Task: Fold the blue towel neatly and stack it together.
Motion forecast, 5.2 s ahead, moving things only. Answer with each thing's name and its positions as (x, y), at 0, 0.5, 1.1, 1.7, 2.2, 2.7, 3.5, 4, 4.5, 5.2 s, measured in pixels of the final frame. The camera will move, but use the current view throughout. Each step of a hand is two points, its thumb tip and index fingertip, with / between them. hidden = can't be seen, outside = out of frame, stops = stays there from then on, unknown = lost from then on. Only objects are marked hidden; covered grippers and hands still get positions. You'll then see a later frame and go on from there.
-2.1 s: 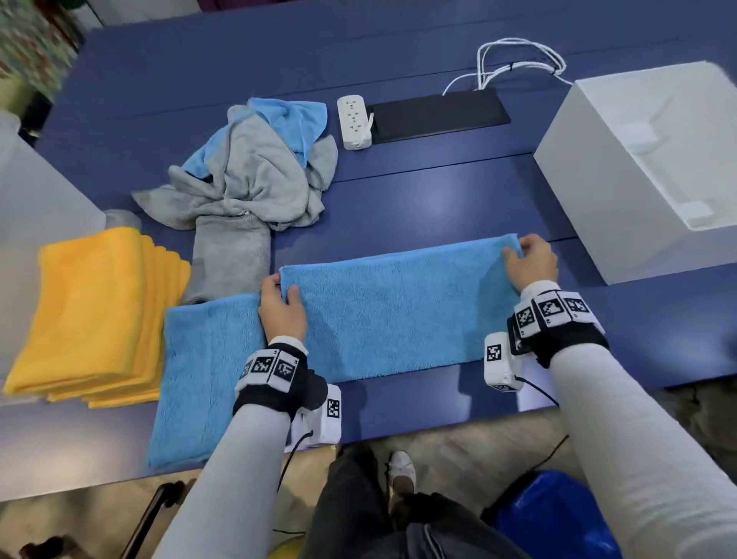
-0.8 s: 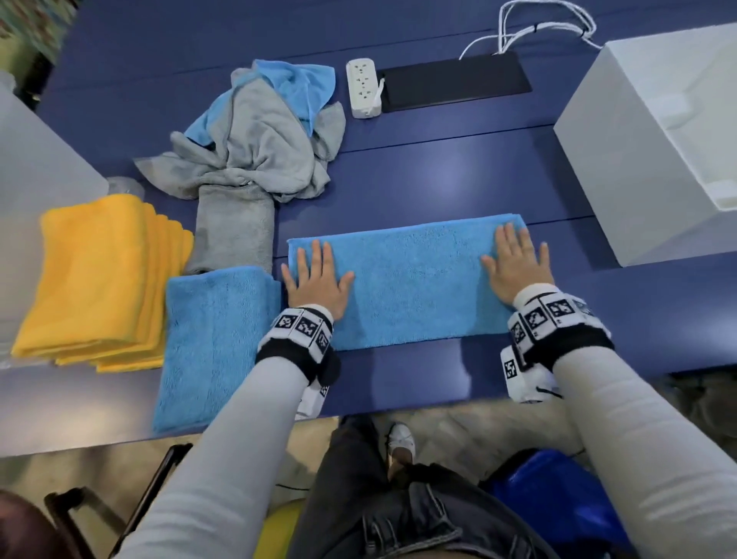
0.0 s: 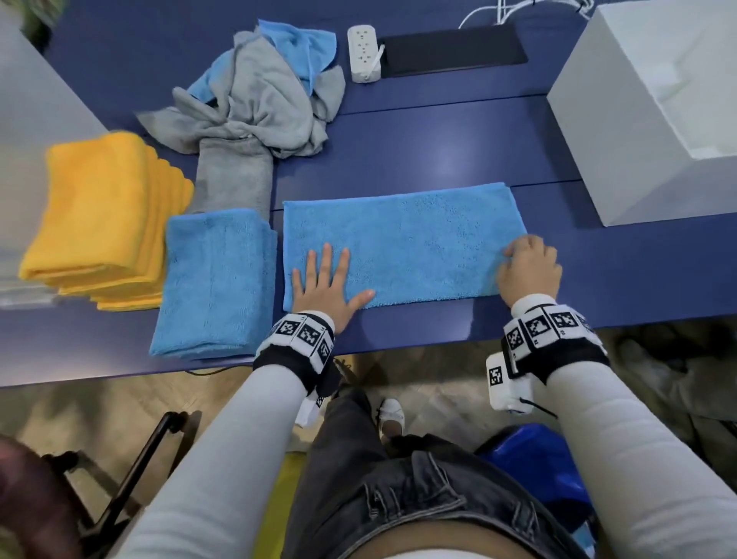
blue microfiber towel: (405, 248) (405, 252) (365, 252) (362, 252) (382, 247) (358, 251) (367, 257) (196, 241) (215, 262) hidden
left hand: (372, 291)/(346, 250) (370, 305)/(342, 255) (374, 253)/(364, 239) (369, 270)/(369, 232) (387, 228)/(389, 214) (332, 243)/(341, 232) (344, 247)/(328, 251) (141, 228)/(136, 222) (249, 239)/(226, 212) unknown
right hand: (511, 264)/(511, 250) (507, 267)/(528, 267) (400, 248)/(394, 237) (420, 248)/(430, 230) (387, 236)/(397, 207) (364, 249)/(365, 217) (384, 247)/(394, 242) (224, 230)/(236, 226) (266, 227)/(280, 214) unknown

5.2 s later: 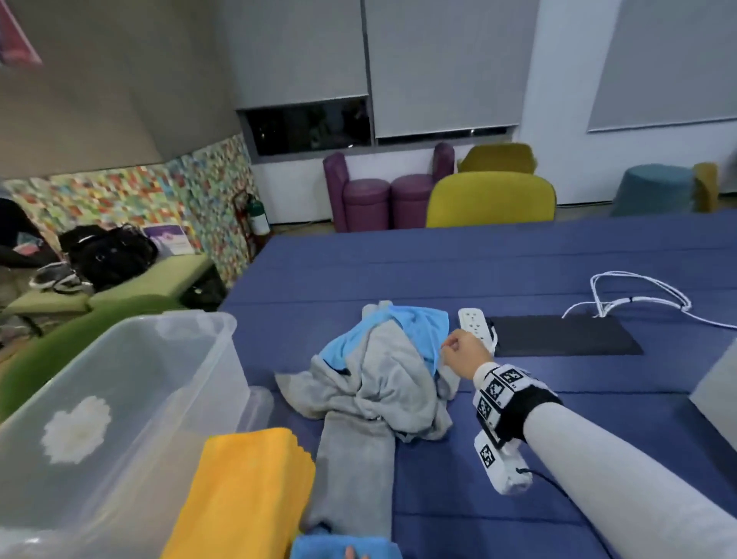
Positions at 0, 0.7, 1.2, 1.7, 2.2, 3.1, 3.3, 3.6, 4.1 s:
blue microfiber towel: hidden hidden hidden (553, 536) (508, 530) (541, 541) outside (532, 543) outside

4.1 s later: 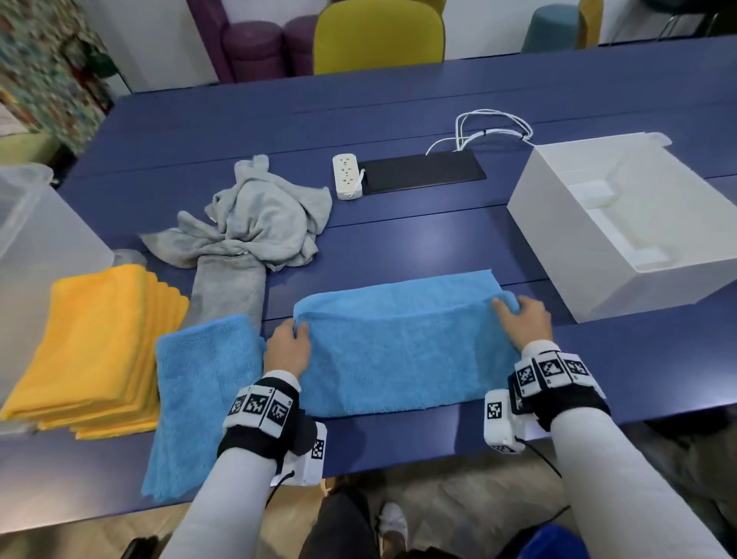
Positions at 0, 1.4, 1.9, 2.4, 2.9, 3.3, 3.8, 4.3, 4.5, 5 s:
blue microfiber towel: (403, 343) (402, 330) (405, 330) (411, 331) (405, 340) (408, 338) (389, 341) (372, 337) (371, 338) (379, 338)
left hand: (301, 323)/(303, 337) (318, 308)/(299, 287) (357, 332)/(337, 303) (385, 364)/(364, 330) (374, 374)/(353, 336) (374, 374)/(354, 336) (360, 324)/(356, 315) (375, 343)/(364, 313) (375, 346)/(366, 319) (391, 355)/(397, 322)
right hand: (496, 304)/(503, 317) (487, 272)/(502, 263) (469, 307)/(470, 282) (457, 348)/(458, 318) (506, 350)/(516, 331) (502, 352)/(523, 354) (445, 334)/(448, 321) (424, 327)/(423, 332) (432, 352)/(432, 328) (420, 340)/(415, 325)

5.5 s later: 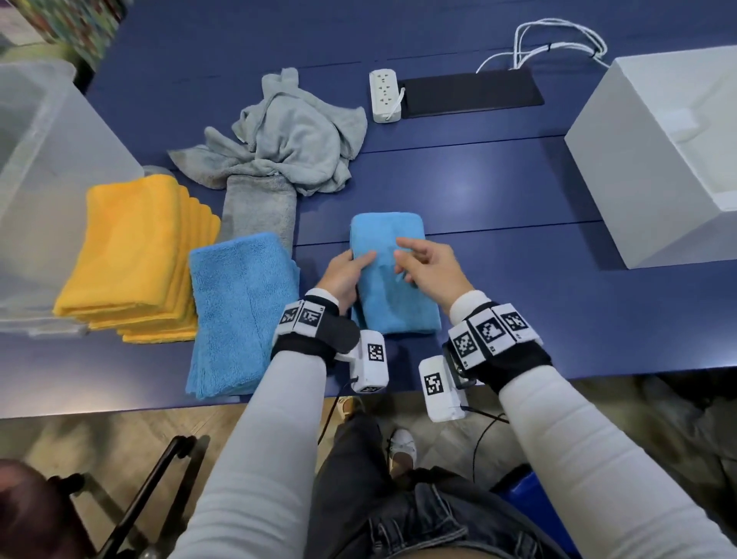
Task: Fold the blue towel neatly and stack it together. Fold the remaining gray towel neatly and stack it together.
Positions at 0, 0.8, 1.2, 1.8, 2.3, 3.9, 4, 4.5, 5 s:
blue microfiber towel: (391, 273) (388, 275) (290, 260) (201, 345) (175, 359) (348, 284) stops
left hand: (373, 251)/(382, 251) (376, 269)/(352, 277) (292, 219)/(273, 222) (222, 303)/(198, 318) (213, 304)/(216, 319) unknown
right hand: (397, 253)/(399, 240) (409, 271)/(417, 268) (341, 227)/(332, 221) (283, 282)/(294, 291) (249, 301)/(282, 299) unknown

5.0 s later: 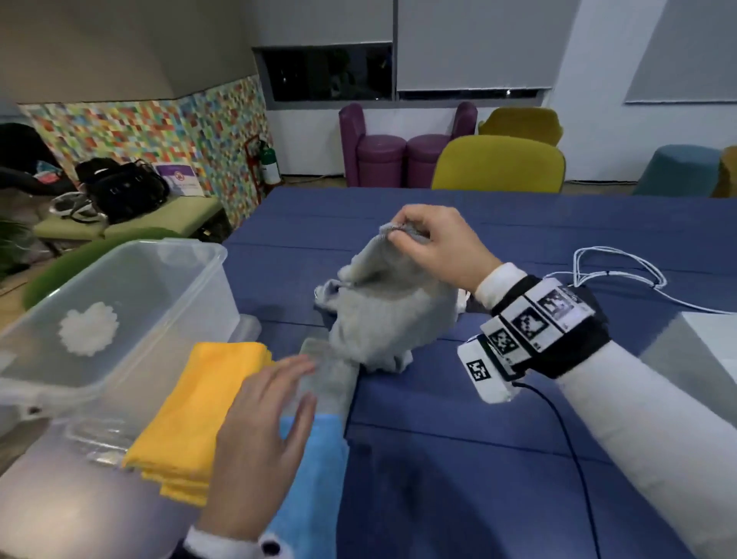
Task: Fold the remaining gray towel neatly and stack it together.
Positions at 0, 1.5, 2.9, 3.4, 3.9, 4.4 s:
gray microfiber towel: hidden (513, 507) (487, 487) (505, 494) (522, 499) (516, 503)

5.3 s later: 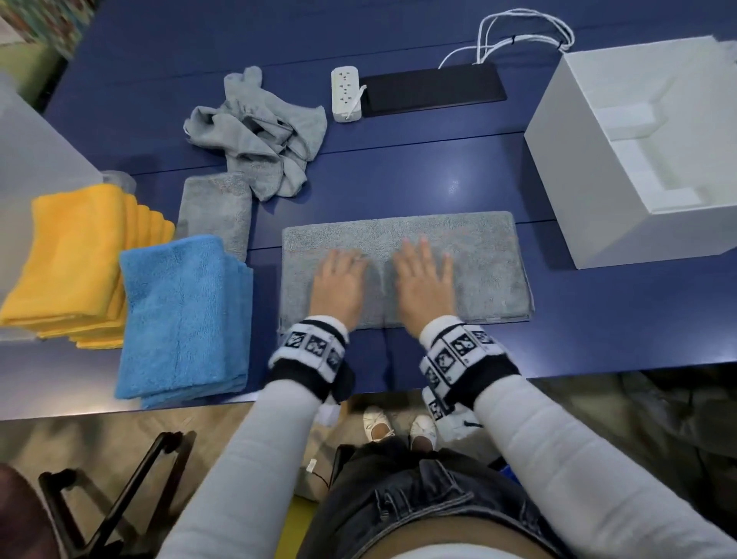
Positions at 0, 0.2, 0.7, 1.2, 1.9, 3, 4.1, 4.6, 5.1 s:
gray microfiber towel: (403, 270) (404, 270) (406, 271) (401, 275) (392, 280) (371, 277) (384, 268) (355, 276) (356, 280)
left hand: (356, 277)/(365, 252) (357, 299)/(348, 267) (376, 251)/(371, 221) (348, 278)/(321, 234) (384, 311)/(353, 253) (368, 266)/(361, 253) (401, 262)/(397, 236) (331, 266)/(337, 259) (339, 269)/(315, 277)
right hand: (408, 283)/(401, 249) (424, 300)/(433, 266) (386, 249)/(391, 220) (482, 254)/(492, 230) (476, 278)/(507, 279) (436, 261)/(436, 247) (401, 256)/(406, 222) (362, 267)/(361, 244) (357, 282)/(357, 253)

